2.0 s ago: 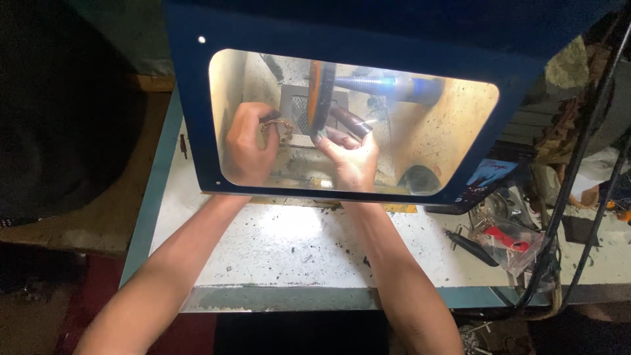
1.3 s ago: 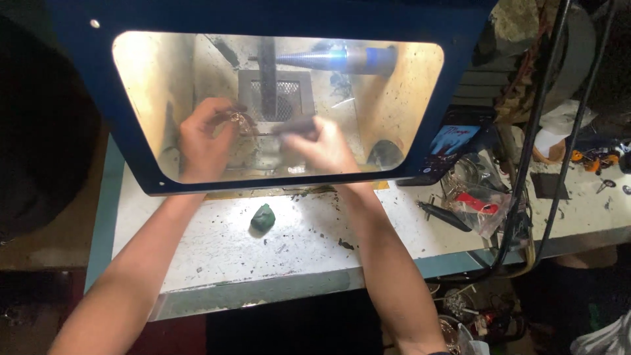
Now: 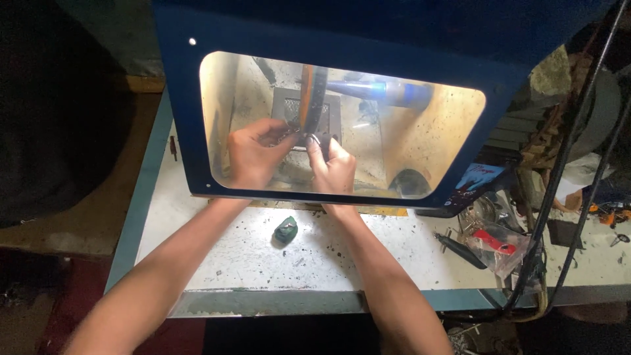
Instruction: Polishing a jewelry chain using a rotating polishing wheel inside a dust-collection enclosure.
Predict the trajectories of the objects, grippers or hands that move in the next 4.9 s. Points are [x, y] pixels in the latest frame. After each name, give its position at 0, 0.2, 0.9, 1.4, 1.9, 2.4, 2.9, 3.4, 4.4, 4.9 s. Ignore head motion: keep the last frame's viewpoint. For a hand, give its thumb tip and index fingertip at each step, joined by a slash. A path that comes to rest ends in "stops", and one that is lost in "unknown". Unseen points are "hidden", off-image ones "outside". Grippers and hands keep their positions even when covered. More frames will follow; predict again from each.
metal jewelry chain: [299, 135] [297, 131] [296, 135] [289, 131] [285, 125] [284, 126] [295, 144] [310, 143] [306, 144] [301, 139]
dark tapered support rod: [317, 141] [316, 139] [317, 140] [307, 137] [297, 136] [295, 135] [303, 153] [311, 145] [312, 142] [309, 140]
left hand: [299, 138]/[290, 122] [297, 134]/[291, 120] [296, 139]/[286, 122] [291, 135]/[282, 125] [281, 130]/[274, 126] [279, 129]/[272, 124] [290, 135]/[285, 123] [300, 142]/[296, 131] [302, 143]/[298, 138] [296, 135]/[291, 132]
right hand: [311, 136]/[307, 150] [309, 133]/[303, 141] [305, 137]/[308, 151] [304, 137]/[304, 146] [280, 125]/[286, 137] [285, 130]/[290, 142] [284, 151]/[285, 152] [305, 145]/[303, 149] [304, 142]/[304, 146] [301, 140]/[299, 140]

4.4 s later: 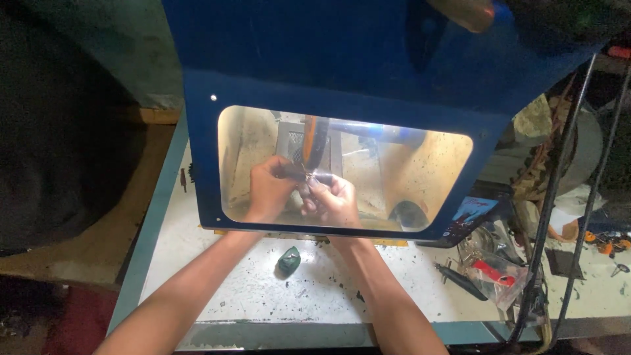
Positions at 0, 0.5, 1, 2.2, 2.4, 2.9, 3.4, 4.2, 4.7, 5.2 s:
metal jewelry chain: [309, 177] [304, 173] [294, 180] [307, 187] [305, 185] [313, 183] [309, 186] [313, 179] [307, 182] [306, 184]
dark tapered support rod: [314, 177] [311, 174] [301, 200] [316, 186] [316, 182] [328, 168] [327, 168] [332, 165] [321, 177] [315, 184]
left hand: [304, 176]/[300, 171] [299, 168]/[295, 166] [296, 171]/[292, 168] [290, 177]/[294, 165] [289, 177]/[291, 163] [296, 186]/[298, 174] [300, 200]/[305, 178] [294, 180]/[303, 173] [294, 173]/[293, 159] [298, 182]/[298, 165]
right hand: [306, 177]/[306, 180] [304, 175]/[302, 174] [293, 214]/[287, 204] [307, 204]/[305, 192] [307, 201]/[306, 182] [314, 192]/[319, 167] [310, 192]/[317, 165] [312, 188]/[324, 161] [307, 193]/[310, 174] [304, 202]/[298, 192]

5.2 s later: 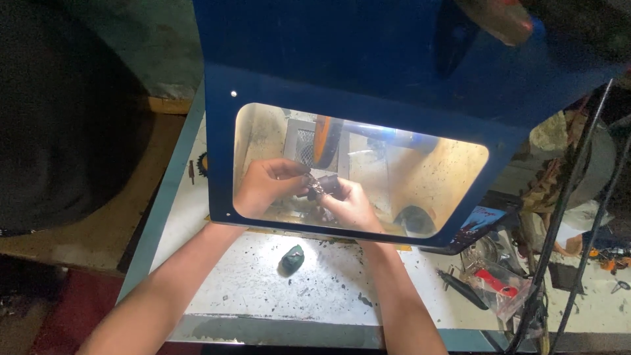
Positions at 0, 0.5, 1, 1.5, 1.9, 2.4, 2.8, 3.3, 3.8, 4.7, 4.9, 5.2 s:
metal jewelry chain: [315, 184] [317, 185] [310, 181] [311, 180] [312, 175] [315, 174] [315, 173] [315, 174] [307, 179] [303, 181] [307, 175] [312, 170]
left hand: [308, 181]/[309, 165] [313, 186]/[314, 173] [306, 179]/[308, 170] [309, 180]/[312, 173] [310, 171]/[306, 156] [306, 168]/[304, 155] [310, 168]/[307, 156] [310, 170]/[306, 159] [304, 175]/[308, 164] [303, 173]/[306, 164] [305, 169]/[305, 156] [307, 169]/[306, 157]
right hand: [313, 202]/[307, 192] [305, 193]/[302, 188] [311, 188]/[308, 186] [309, 185]/[307, 185] [311, 168]/[315, 182] [316, 173]/[317, 178] [317, 175]/[316, 178] [317, 176]/[314, 180] [309, 186]/[307, 184] [301, 191]/[298, 193] [305, 182]/[303, 190] [314, 168]/[315, 179]

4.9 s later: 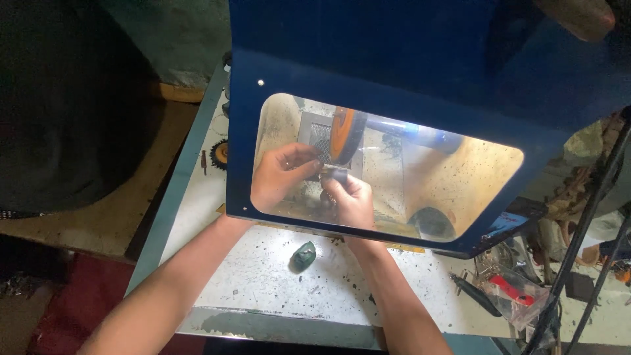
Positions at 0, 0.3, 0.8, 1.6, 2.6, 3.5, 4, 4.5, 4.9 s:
metal jewelry chain: [324, 170] [329, 164] [331, 163] [334, 169] [328, 167] [333, 171] [332, 168] [332, 169] [335, 182]
dark tapered support rod: [334, 175] [346, 170] [342, 170] [344, 176] [339, 170] [339, 176] [345, 172] [344, 176] [346, 183]
left hand: [322, 163]/[322, 149] [325, 163]/[323, 150] [325, 162]/[324, 152] [326, 173]/[326, 162] [325, 160]/[325, 152] [326, 176]/[326, 159] [331, 169]/[325, 154] [327, 169]/[324, 159] [328, 181]/[327, 180]
right hand: [322, 176]/[320, 185] [331, 162]/[332, 174] [329, 162]/[332, 174] [330, 173]/[323, 183] [330, 161]/[335, 181] [327, 176]/[323, 186] [332, 170]/[326, 180] [329, 172]/[323, 182] [329, 184]/[326, 191]

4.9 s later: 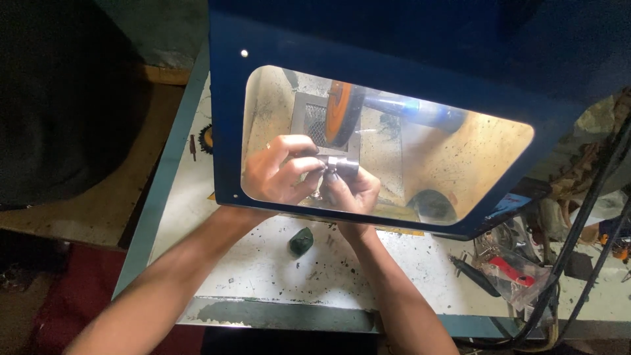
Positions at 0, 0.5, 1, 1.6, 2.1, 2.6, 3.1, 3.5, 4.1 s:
metal jewelry chain: [330, 166] [321, 157] [322, 161] [320, 153] [320, 152] [327, 149] [323, 154] [326, 155] [325, 148]
dark tapered support rod: [342, 167] [339, 160] [337, 160] [334, 157] [335, 157] [343, 157] stops
left hand: [323, 164]/[322, 164] [316, 154]/[313, 150] [317, 166]/[322, 148] [316, 154]/[313, 148] [317, 149]/[314, 138] [328, 139]/[317, 126] [318, 144]/[311, 128] [326, 153]/[321, 136] [328, 144]/[319, 134]
right hand: [324, 167]/[321, 175] [325, 162]/[322, 165] [323, 165]/[321, 163] [323, 160]/[317, 166] [324, 163]/[327, 169] [336, 160]/[333, 167] [318, 155]/[318, 152] [327, 156]/[326, 151] [329, 157]/[333, 169]

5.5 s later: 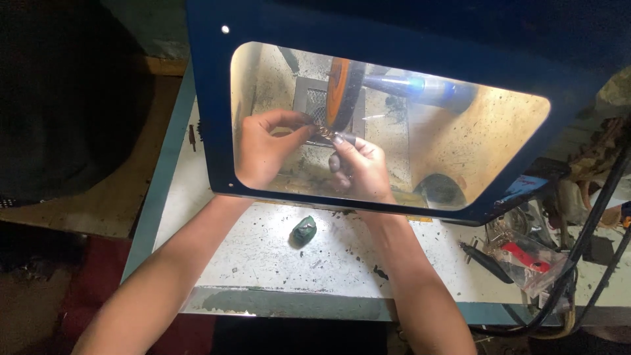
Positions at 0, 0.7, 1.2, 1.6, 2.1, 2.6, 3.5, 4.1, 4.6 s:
metal jewelry chain: [325, 131] [326, 126] [321, 122] [318, 125] [315, 118] [310, 115] [328, 140] [316, 130] [314, 143]
dark tapered support rod: [337, 138] [328, 134] [321, 131] [314, 132] [313, 129] [307, 126] [329, 138] [339, 141] [345, 157]
left hand: [314, 128]/[309, 114] [316, 123]/[313, 112] [311, 120]/[309, 109] [302, 115]/[301, 105] [298, 115]/[301, 107] [287, 111]/[293, 102] [311, 121]/[312, 118] [318, 134]/[312, 126] [314, 138]/[316, 133]
right hand: [336, 136]/[328, 140] [342, 135]/[340, 142] [335, 136]/[338, 146] [324, 146]/[324, 146] [330, 133]/[328, 140] [320, 134]/[320, 141] [329, 144]/[327, 141] [335, 141]/[334, 137] [332, 163]/[333, 162]

